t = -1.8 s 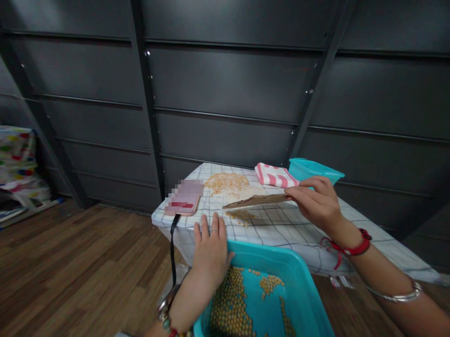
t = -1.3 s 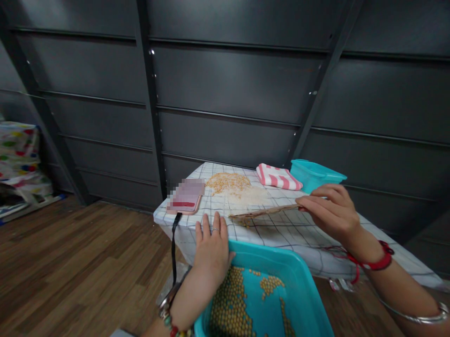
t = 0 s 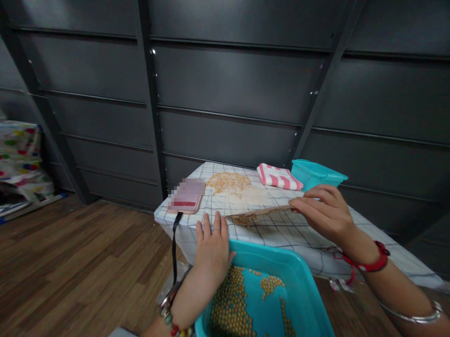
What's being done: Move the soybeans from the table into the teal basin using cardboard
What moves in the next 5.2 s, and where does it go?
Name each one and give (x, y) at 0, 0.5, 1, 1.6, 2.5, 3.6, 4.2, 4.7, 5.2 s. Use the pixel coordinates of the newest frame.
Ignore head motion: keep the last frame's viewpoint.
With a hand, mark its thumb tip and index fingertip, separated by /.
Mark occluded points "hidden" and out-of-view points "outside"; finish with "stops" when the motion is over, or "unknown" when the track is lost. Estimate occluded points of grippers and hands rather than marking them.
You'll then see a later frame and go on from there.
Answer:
brown cardboard strip: (277, 210) (300, 217) (308, 218) (320, 222) (327, 227) (329, 240) (327, 227) stops
small heap of soybeans: (243, 221) (249, 227) stops
right hand: (295, 204)/(288, 206) (326, 208)/(317, 209) (331, 212)/(324, 212) (346, 219)/(336, 217) (357, 227)/(348, 224) (366, 235)/(339, 232) (352, 224)/(334, 220) (343, 220)/(330, 218) (343, 219)/(330, 217)

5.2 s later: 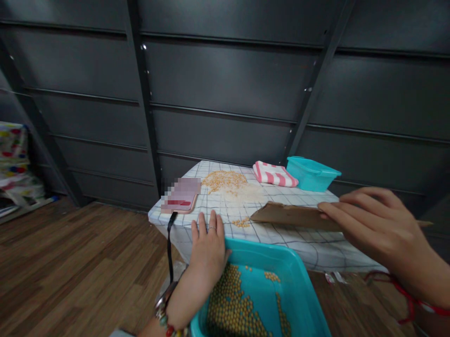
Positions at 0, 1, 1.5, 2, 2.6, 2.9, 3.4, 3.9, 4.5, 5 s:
brown cardboard strip: (319, 217) (313, 220) (315, 221) (320, 219) (322, 211) (321, 214) (322, 225) (321, 221) (312, 221) (301, 218)
right hand: (332, 212)/(320, 210) (336, 218)/(323, 213) (341, 220)/(327, 215) (348, 218)/(331, 214) (328, 202)/(320, 203) (330, 205)/(321, 204) (351, 222)/(331, 217) (349, 219)/(333, 216) (334, 218)/(321, 215) (316, 213)/(306, 211)

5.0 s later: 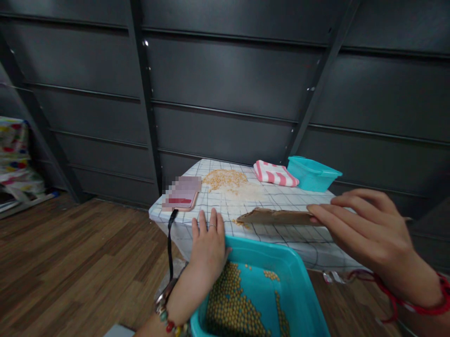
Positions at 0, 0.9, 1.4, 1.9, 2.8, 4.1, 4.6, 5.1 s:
brown cardboard strip: (304, 218) (301, 219) (308, 226) (319, 224) (317, 215) (305, 216) (307, 218) (310, 222)
right hand: (319, 213)/(309, 212) (317, 213)/(309, 213) (331, 222)/(319, 220) (349, 218)/(337, 214) (328, 203)/(320, 204) (315, 205)/(309, 205) (323, 211)/(315, 210) (334, 218)/(319, 213)

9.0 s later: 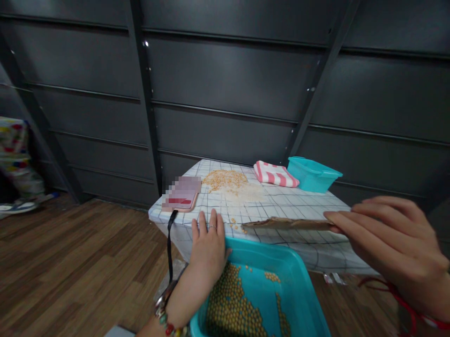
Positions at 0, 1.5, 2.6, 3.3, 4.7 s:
brown cardboard strip: hidden (317, 231) (323, 230) (315, 217) (319, 227)

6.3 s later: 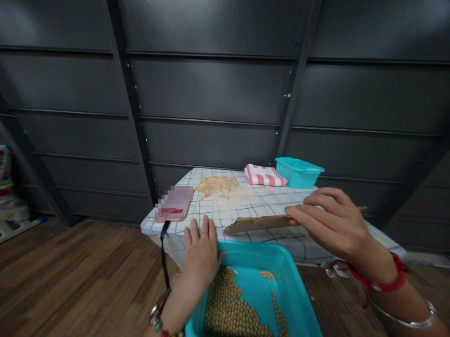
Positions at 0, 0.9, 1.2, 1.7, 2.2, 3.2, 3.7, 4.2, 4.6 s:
brown cardboard strip: (285, 221) (271, 198) (267, 202) (265, 200) (266, 202) (259, 197) (253, 190) (245, 185) (278, 162)
right hand: (292, 212)/(285, 213) (273, 189)/(271, 191) (269, 198)/(267, 198) (266, 195)/(264, 196) (267, 196)/(265, 197) (264, 188)/(261, 191) (250, 181)/(249, 183) (239, 175)/(240, 178) (284, 154)/(281, 155)

